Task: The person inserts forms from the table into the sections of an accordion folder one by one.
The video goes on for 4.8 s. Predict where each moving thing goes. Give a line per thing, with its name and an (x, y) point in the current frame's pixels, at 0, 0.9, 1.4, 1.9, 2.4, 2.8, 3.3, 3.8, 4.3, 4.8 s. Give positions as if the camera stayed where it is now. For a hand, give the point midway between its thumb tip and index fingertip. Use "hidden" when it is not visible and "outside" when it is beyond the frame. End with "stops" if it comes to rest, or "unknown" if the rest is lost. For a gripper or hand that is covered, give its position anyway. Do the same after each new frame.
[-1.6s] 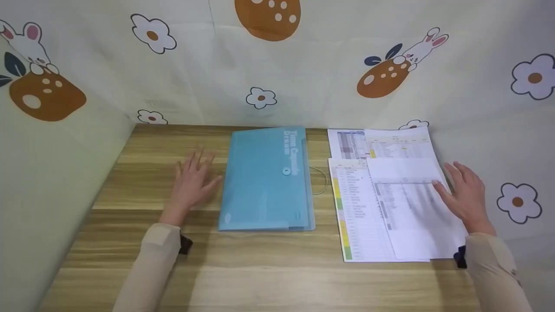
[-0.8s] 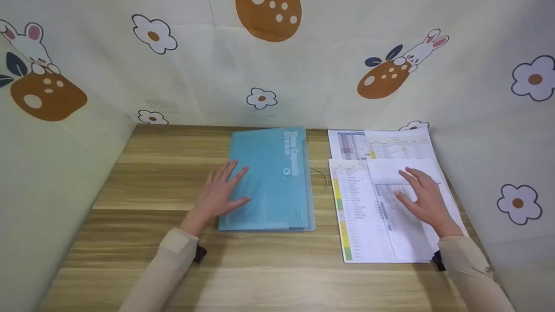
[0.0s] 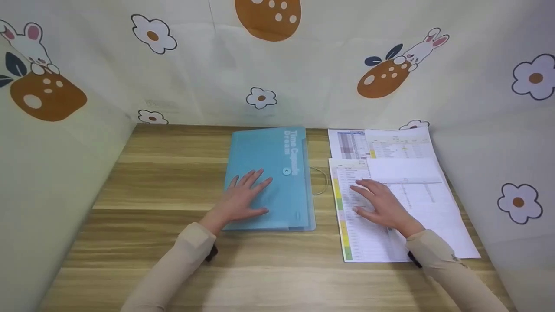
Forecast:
right hand: (350, 201) (316, 223) (312, 228) stops

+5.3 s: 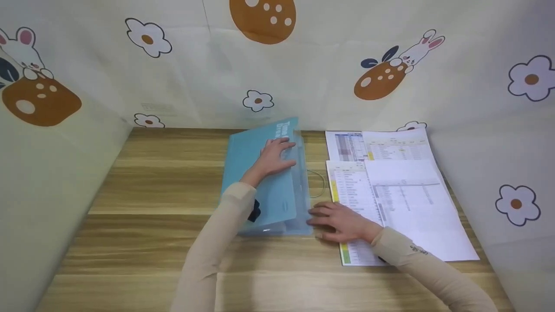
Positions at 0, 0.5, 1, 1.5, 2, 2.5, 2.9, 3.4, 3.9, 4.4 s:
left hand: (292, 154) (285, 149) (280, 146) stops

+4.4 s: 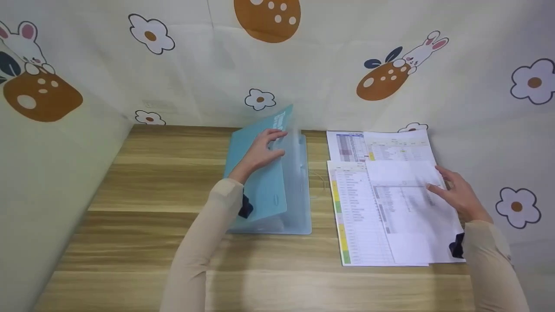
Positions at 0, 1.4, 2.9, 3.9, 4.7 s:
white form with gray table: (415, 209) (414, 209) (421, 189) (389, 169) (359, 171)
right hand: (428, 178) (439, 206) (452, 186) (420, 171) (385, 174)

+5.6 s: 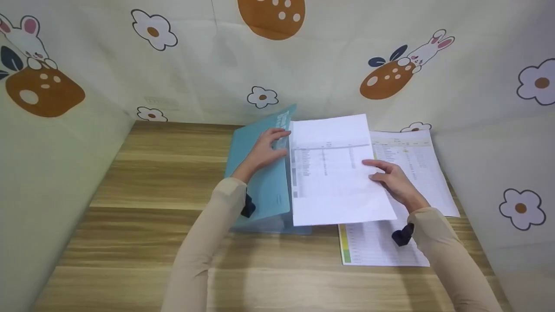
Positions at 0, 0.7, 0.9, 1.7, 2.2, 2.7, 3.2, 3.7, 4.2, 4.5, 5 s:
white form with gray table: (336, 171) (328, 163) (323, 163) (308, 165) (299, 165) (289, 168) (285, 169) (284, 169) (281, 168) (276, 168) (270, 170)
right hand: (363, 172) (356, 167) (351, 169) (336, 166) (327, 166) (316, 170) (312, 172) (316, 175) (313, 182) (305, 182) (294, 183)

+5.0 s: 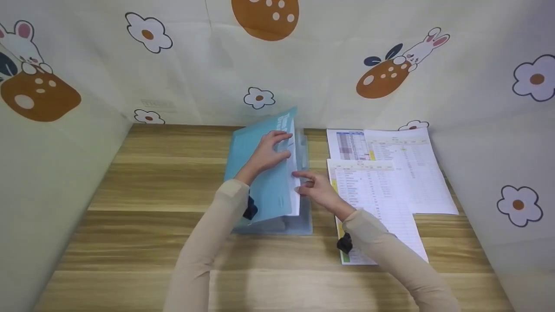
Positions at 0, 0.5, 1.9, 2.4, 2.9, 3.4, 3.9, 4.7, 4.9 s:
right hand: (292, 184) (288, 183) (309, 172) (339, 165) (361, 175) (387, 181) (399, 194) (398, 199) (398, 200)

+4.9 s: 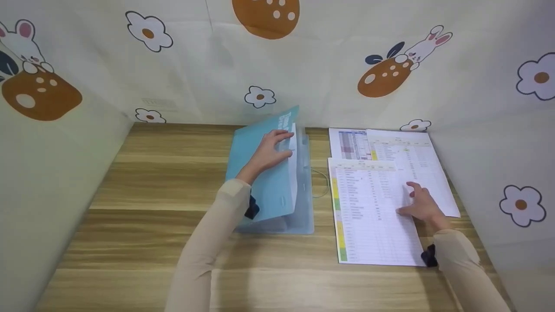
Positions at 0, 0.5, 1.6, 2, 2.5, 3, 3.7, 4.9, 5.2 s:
form with yellow and green margin: (371, 210) (371, 210) (373, 205) (377, 199) (380, 180) (381, 168) (378, 161) (354, 163) (349, 166)
right hand: (399, 199) (396, 198) (397, 198) (402, 191) (410, 177) (410, 169) (410, 165) (381, 168) (378, 170)

